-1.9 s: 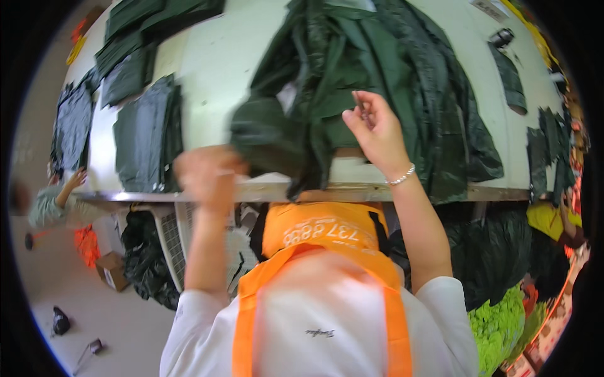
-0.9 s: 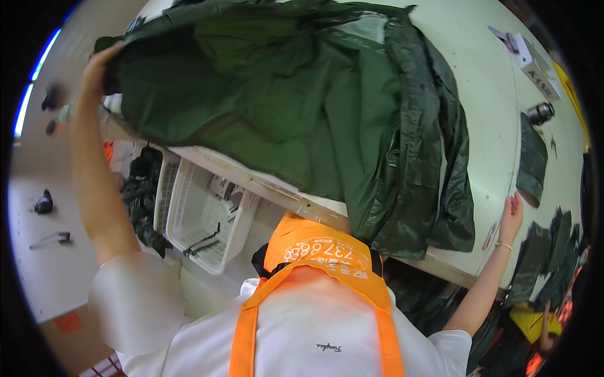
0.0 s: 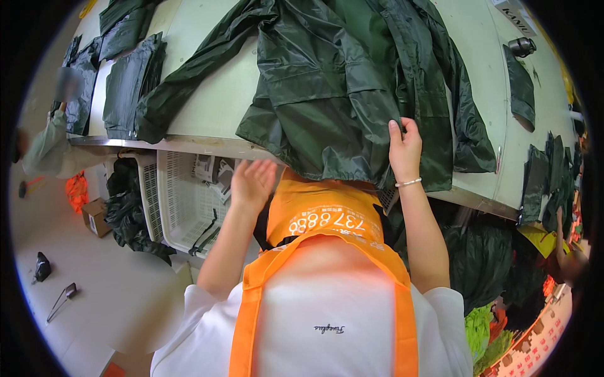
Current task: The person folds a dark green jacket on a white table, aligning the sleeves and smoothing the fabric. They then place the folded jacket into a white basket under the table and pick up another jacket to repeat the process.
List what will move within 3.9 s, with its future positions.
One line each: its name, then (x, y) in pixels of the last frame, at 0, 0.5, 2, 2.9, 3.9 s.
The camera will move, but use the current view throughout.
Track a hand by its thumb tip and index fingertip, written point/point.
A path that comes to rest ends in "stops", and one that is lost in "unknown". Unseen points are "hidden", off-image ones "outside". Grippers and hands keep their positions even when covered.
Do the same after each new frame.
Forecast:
dark green jacket: (354, 80) (356, 81) (336, 79) (328, 82) (338, 85)
left hand: (242, 158)/(262, 158) (301, 150)/(292, 128) (108, 73)/(111, 50) (347, 141)/(346, 147) (358, 148)/(355, 156)
right hand: (389, 122)/(393, 121) (427, 126)/(424, 115) (482, 120)/(482, 119) (374, 153)/(374, 155) (360, 169)/(359, 174)

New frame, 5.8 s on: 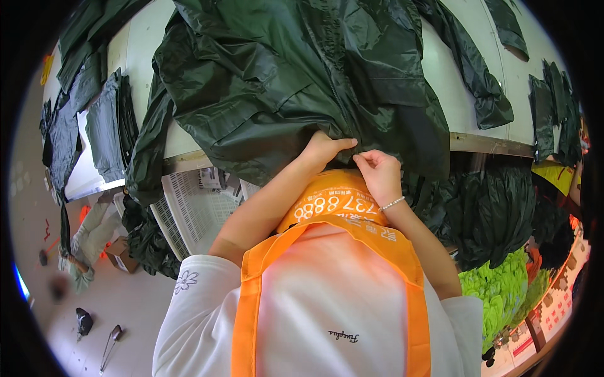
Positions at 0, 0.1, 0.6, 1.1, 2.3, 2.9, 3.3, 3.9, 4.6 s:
dark green jacket: (311, 66) (313, 65) (314, 66) (320, 52) (312, 54) (297, 66) (300, 68) (305, 47) (330, 64)
left hand: (354, 143)/(352, 132) (355, 142)/(354, 131) (359, 152)/(357, 137) (357, 155)/(354, 136) (334, 152)/(335, 139) (312, 145)/(320, 145) (322, 146)/(320, 144) (328, 159)/(324, 155) (333, 198)/(320, 193)
right hand: (355, 159)/(359, 158) (363, 160)/(365, 158) (366, 156)/(369, 153) (370, 156)/(371, 150) (351, 148)/(348, 151) (337, 146)/(336, 151) (336, 146)/(336, 150) (333, 155)/(337, 153) outside

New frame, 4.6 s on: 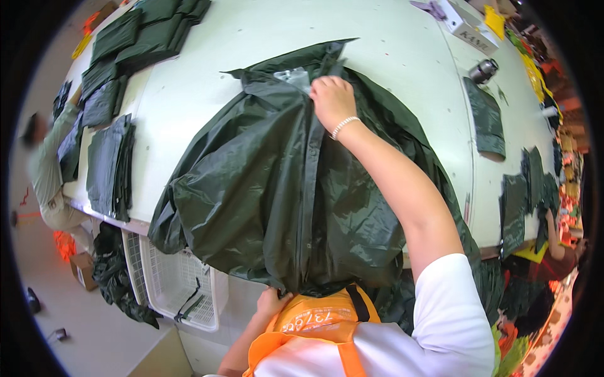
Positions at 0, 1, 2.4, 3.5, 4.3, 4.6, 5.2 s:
dark green jacket: (304, 188) (302, 173) (316, 154) (300, 140) (299, 137) (300, 139) (308, 167)
pink thread snips: (467, 207) hidden (452, 154) (307, 74) (301, 71) (360, 93) (434, 135)
left hand: (288, 299)/(278, 293) (264, 78)/(259, 84) (287, 78)/(285, 85) (290, 75)/(287, 78) (292, 74)/(289, 77) (291, 74)/(288, 77) (220, 146)/(212, 157)
right hand: (313, 97)/(315, 95) (369, 77)/(377, 83) (454, 160)/(456, 159) (304, 89)/(311, 89) (299, 84)/(304, 86) (305, 81)/(309, 83) (432, 137)/(438, 133)

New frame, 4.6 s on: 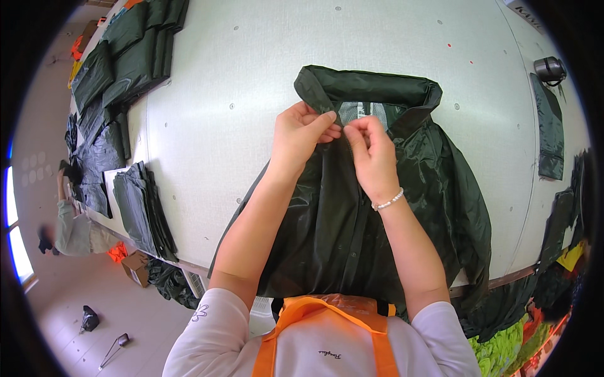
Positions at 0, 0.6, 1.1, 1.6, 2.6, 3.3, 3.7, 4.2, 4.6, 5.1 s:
dark green jacket: (351, 217) (359, 212) (346, 220) (345, 216) (352, 216) (349, 224) (345, 226) (349, 230) (349, 234) (346, 241)
pink thread snips: (426, 143) (500, 167) (502, 180) stops
left hand: (328, 113)/(324, 113) (254, 199)/(249, 210) (304, 137)/(300, 114) (359, 132)/(361, 108) (347, 136)/(341, 121) (354, 139)/(348, 151) (344, 128)/(344, 143) (343, 213)/(323, 218) (340, 232)/(318, 234) (342, 229)/(334, 236)
right hand: (351, 127)/(356, 127) (497, 163)/(503, 158) (351, 181)/(354, 174) (359, 202)/(364, 185) (373, 128)/(378, 121) (361, 149)/(363, 146) (349, 148)/(359, 147) (352, 230)/(360, 228) (347, 241)/(350, 238) (340, 244)/(347, 241)

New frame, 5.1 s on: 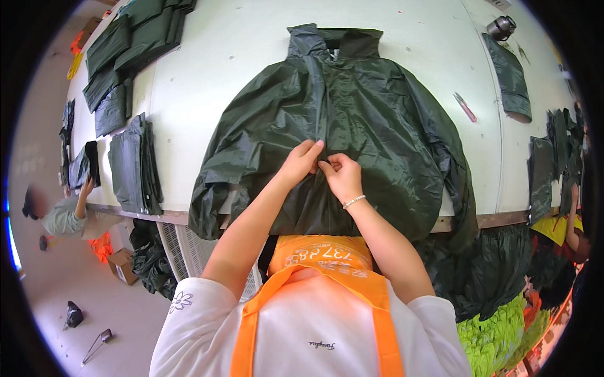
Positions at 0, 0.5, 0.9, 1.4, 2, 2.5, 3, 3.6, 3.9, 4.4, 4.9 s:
dark green jacket: (326, 151) (337, 152) (340, 151) (331, 148) (332, 121) (328, 117) (344, 112) (346, 107) (333, 113) (333, 116) (328, 113)
pink thread snips: (465, 107) (465, 107) (486, 113) (496, 120) stops
left hand: (322, 146)/(314, 156) (288, 180)/(272, 157) (287, 177)/(269, 154) (260, 189)/(243, 167) (273, 98)/(258, 87) (333, 143)/(323, 154) (319, 148)/(319, 140) (307, 130)/(292, 108) (288, 206)/(284, 205) (309, 192)/(317, 195) (328, 197)/(330, 200)
right hand: (321, 163)/(328, 162) (371, 140)/(372, 138) (478, 118)/(486, 111) (407, 194)/(426, 176) (397, 101)/(411, 90) (341, 152)/(343, 149) (328, 154)/(332, 152) (370, 156)/(390, 131) (335, 203)/(345, 177) (342, 199)/(338, 186) (339, 205)/(342, 197)

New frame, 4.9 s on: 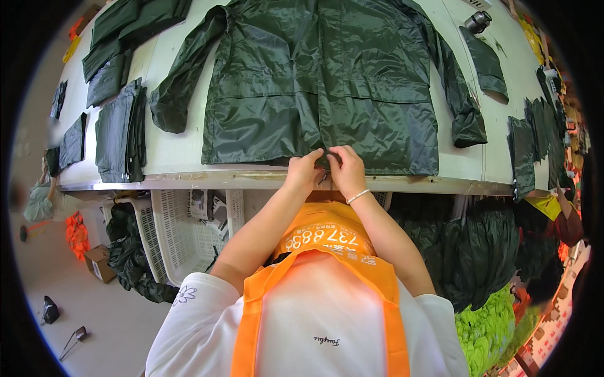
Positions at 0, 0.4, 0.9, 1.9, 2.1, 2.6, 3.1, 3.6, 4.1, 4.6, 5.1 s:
dark green jacket: (321, 71) (316, 72) (332, 71) (338, 75) (337, 73) (336, 75) (340, 77) (344, 70) (333, 82) (323, 79) (310, 83)
pink thread snips: (473, 93) (473, 93) (473, 93) (418, 110) (404, 115) (379, 139) (379, 127) (468, 86) hidden hidden hidden
left hand: (319, 151)/(320, 156) (320, 163)/(320, 165) (318, 160)/(318, 166) (339, 148)/(335, 150) (349, 143)/(346, 145) (354, 143)/(347, 142) (348, 145)/(341, 145) (311, 159)/(307, 161) (316, 167)/(315, 174) (321, 172)/(319, 180) (336, 167)/(334, 176)
right hand: (330, 157)/(334, 149) (338, 161)/(338, 156) (354, 157)/(353, 155) (455, 83)/(454, 78) (403, 123)/(402, 113) (371, 145)/(370, 135) (379, 132)/(380, 125) (465, 86)/(469, 87) (341, 178)/(344, 171) (332, 172)/(333, 169) (338, 172)/(338, 166)

